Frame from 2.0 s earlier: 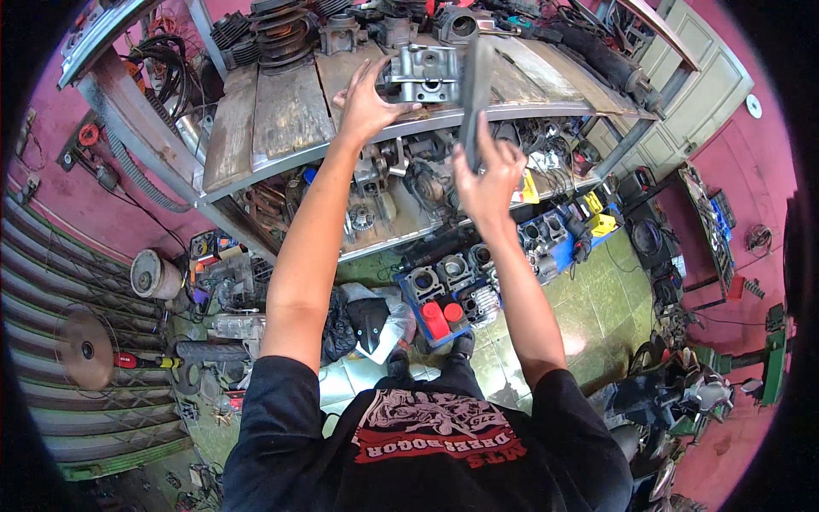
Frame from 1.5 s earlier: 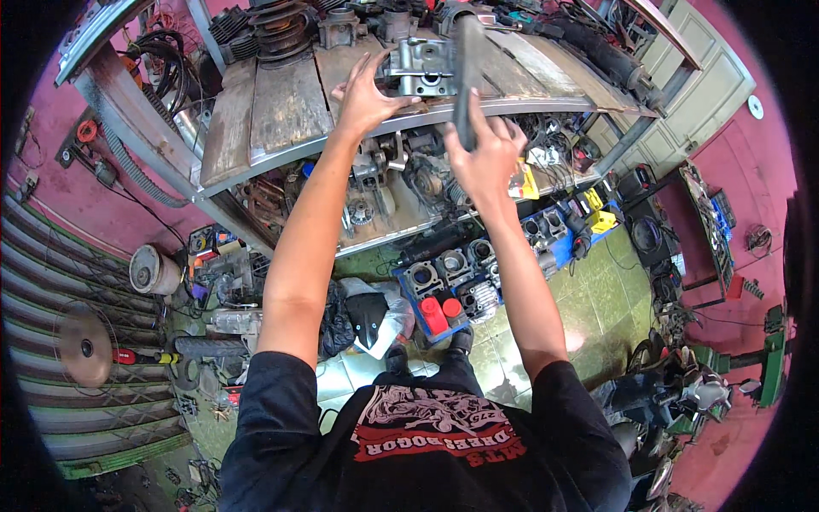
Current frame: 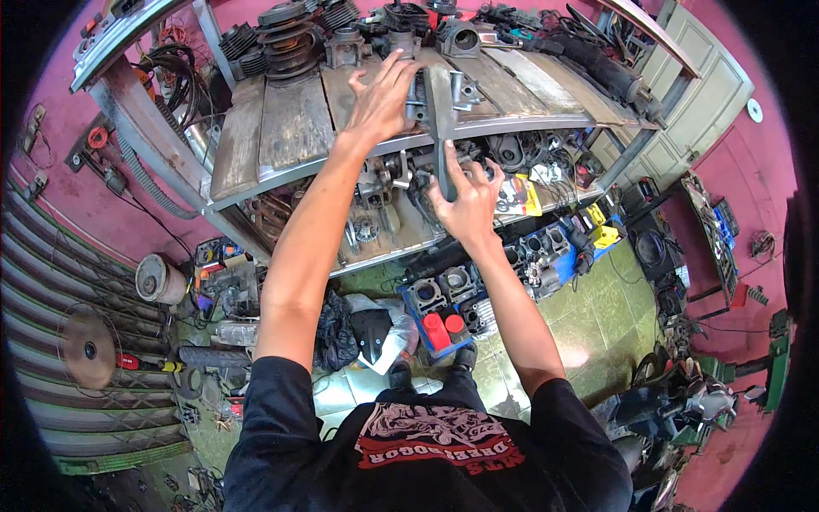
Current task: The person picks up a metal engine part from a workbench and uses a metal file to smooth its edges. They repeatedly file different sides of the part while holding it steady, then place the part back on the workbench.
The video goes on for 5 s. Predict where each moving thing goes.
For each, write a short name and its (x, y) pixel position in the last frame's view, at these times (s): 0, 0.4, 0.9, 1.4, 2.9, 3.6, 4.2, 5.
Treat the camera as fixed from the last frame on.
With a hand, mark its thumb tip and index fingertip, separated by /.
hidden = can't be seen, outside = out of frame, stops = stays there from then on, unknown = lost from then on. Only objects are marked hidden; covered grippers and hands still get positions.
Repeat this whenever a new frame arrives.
silver metal cylinder head: (438, 97) (440, 94) (443, 93) (441, 91) (436, 83) (429, 78) (434, 63) (427, 78)
long flat gray file: (443, 131) (446, 131) (451, 131) (452, 129) (462, 156) (456, 156) (460, 144) (436, 110)
left hand: (406, 118)/(421, 66) (413, 122)/(423, 68) (417, 118)/(427, 68) (424, 114)/(420, 65) (426, 113)/(404, 53) (419, 112)/(395, 54) (426, 98)/(403, 39) (412, 115)/(384, 53)
right hand: (435, 181)/(447, 140) (437, 182)/(451, 140) (442, 178)/(457, 139) (444, 174)/(457, 135) (451, 202)/(466, 162) (444, 203)/(460, 165) (449, 190)/(464, 153) (433, 162)/(442, 120)

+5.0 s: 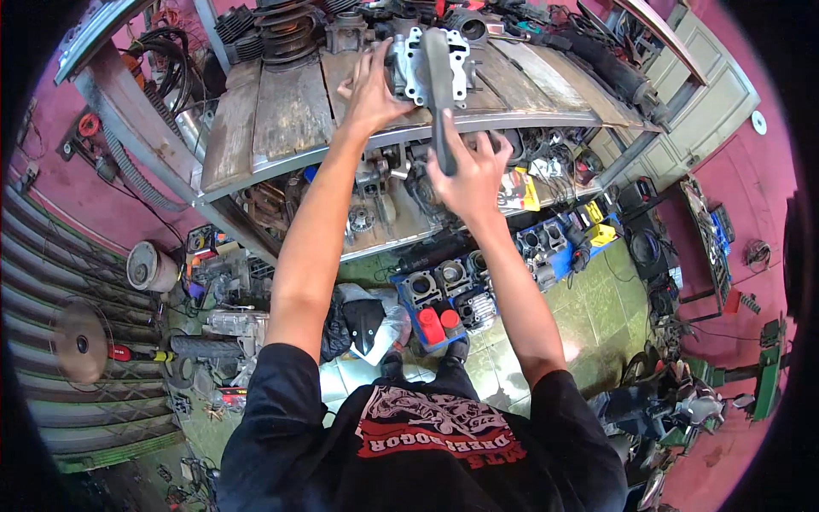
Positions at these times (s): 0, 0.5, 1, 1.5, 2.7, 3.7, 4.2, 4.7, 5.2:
long flat gray file: (442, 101) (417, 101) (435, 91) (414, 85) (442, 90) (443, 124) (434, 142) (479, 126) (428, 114)
right hand: (436, 156)/(447, 112) (416, 154)/(421, 111) (425, 144)/(436, 102) (411, 141)/(417, 96) (429, 147)/(442, 104) (435, 172)/(448, 132) (432, 188)/(445, 148) (460, 165)/(485, 130) (424, 161)/(434, 120)

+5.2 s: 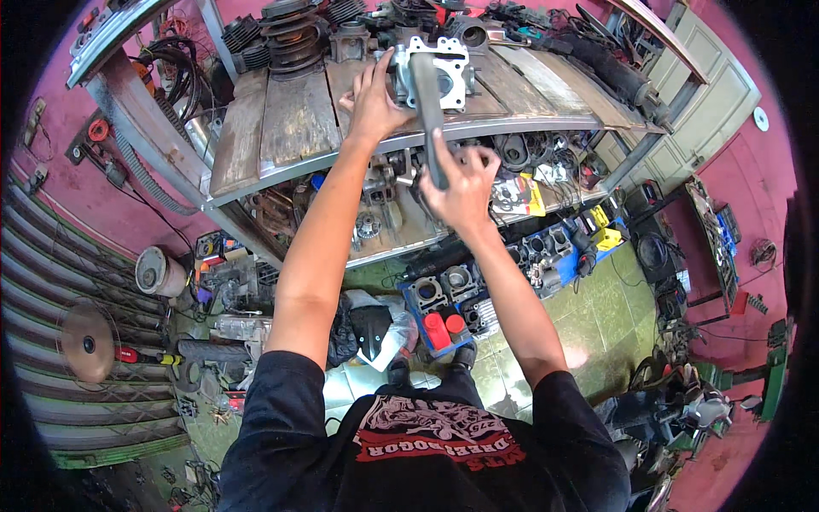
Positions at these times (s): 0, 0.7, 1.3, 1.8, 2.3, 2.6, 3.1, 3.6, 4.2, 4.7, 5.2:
long flat gray file: (431, 120) (445, 139) (451, 151) (455, 153) (457, 151) (461, 132) (453, 136) (461, 109) (445, 111) (428, 114) (416, 138)
left hand: (414, 114)/(390, 50) (414, 115)/(392, 51) (410, 122)/(392, 58) (426, 96)/(411, 79) (425, 89)/(406, 70) (427, 68)/(407, 51) (421, 84)/(395, 59) (433, 97)/(401, 56) (431, 104)/(394, 62) (421, 103)/(398, 64) (429, 105)/(395, 66)
right hand: (428, 167)/(437, 126) (439, 187)/(449, 151) (443, 198)/(453, 161) (447, 202)/(459, 164) (449, 199)/(461, 161) (452, 178)/(461, 141) (445, 180)/(457, 145) (451, 161)/(467, 118) (433, 164)/(447, 119) (422, 173)/(433, 127) (408, 187)/(424, 140)

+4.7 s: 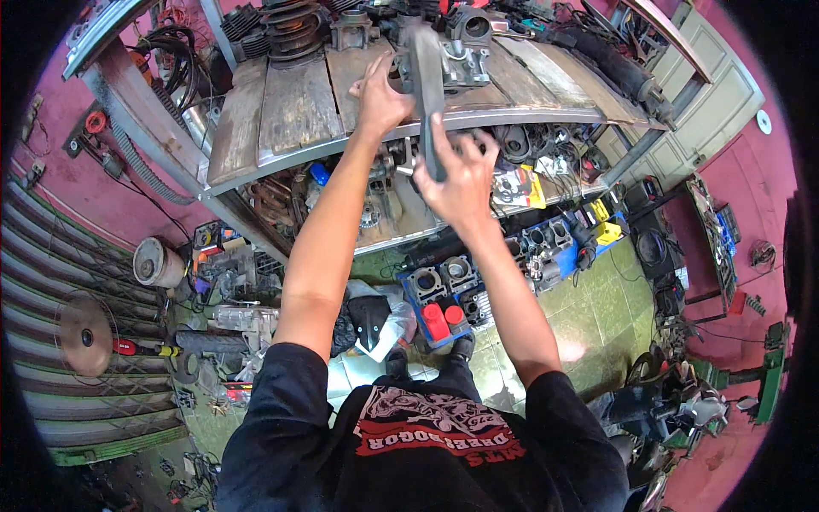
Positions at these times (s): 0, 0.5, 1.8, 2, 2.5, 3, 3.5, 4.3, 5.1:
silver metal cylinder head: (443, 65) (441, 67) (439, 68) (444, 67) (441, 68) (438, 66) (435, 69) (434, 70) (426, 73)
long flat gray file: (430, 104) (418, 127) (443, 117) (467, 88) (475, 97) (472, 116) (478, 108) (506, 118) hidden
left hand: (423, 93)/(400, 54) (431, 95)/(397, 56) (431, 96)/(403, 57) (435, 98)/(408, 57) (440, 99)/(409, 58) (429, 98)/(402, 53) (425, 101)/(398, 57) (424, 98)/(395, 56) (419, 101)/(384, 57)
right hand: (424, 163)/(436, 116) (409, 176)/(426, 129) (425, 165)/(452, 120) (439, 140)/(468, 98) (463, 148)/(483, 105) (461, 166)/(477, 124) (460, 160)/(483, 119) (490, 158)/(512, 124) (472, 90)/(470, 76)

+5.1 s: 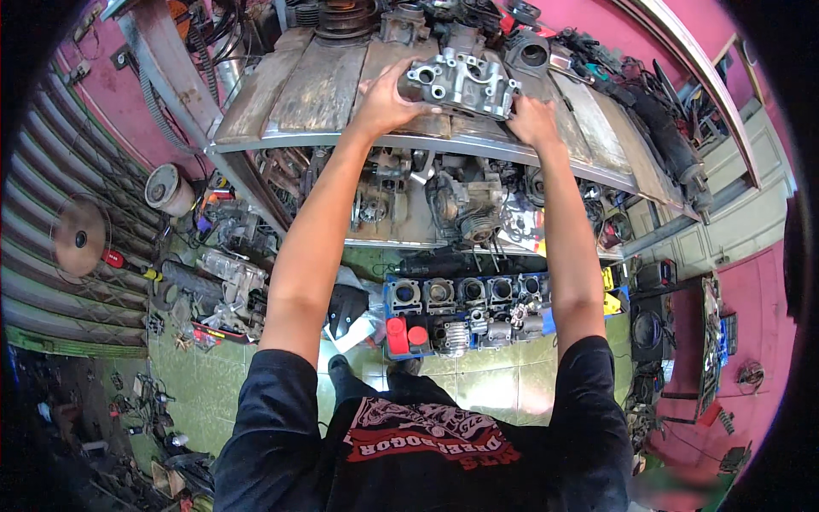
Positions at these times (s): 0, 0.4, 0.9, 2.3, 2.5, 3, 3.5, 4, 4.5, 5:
silver metal cylinder head: (459, 86) (464, 87) (469, 88) (307, 62) (297, 62) (299, 66) (294, 63) (292, 53) (293, 47) (289, 46)
left hand: (440, 113)/(418, 59) (440, 116)/(423, 61) (445, 116)/(429, 63) (266, 83)/(275, 58) (259, 82)/(265, 59) (257, 86)/(270, 64) (258, 79)/(266, 66) (261, 67)/(265, 66) (262, 57)/(266, 58) (262, 61)/(267, 51)
right hand: (505, 117)/(509, 102) (510, 117)/(516, 102) (508, 124)/(527, 80) (349, 79)/(343, 49) (333, 77)/(330, 49) (340, 86)/(336, 62) (324, 73)/(315, 60) (321, 60)/(311, 49) (321, 55)/(311, 44) (322, 60)/(310, 40)

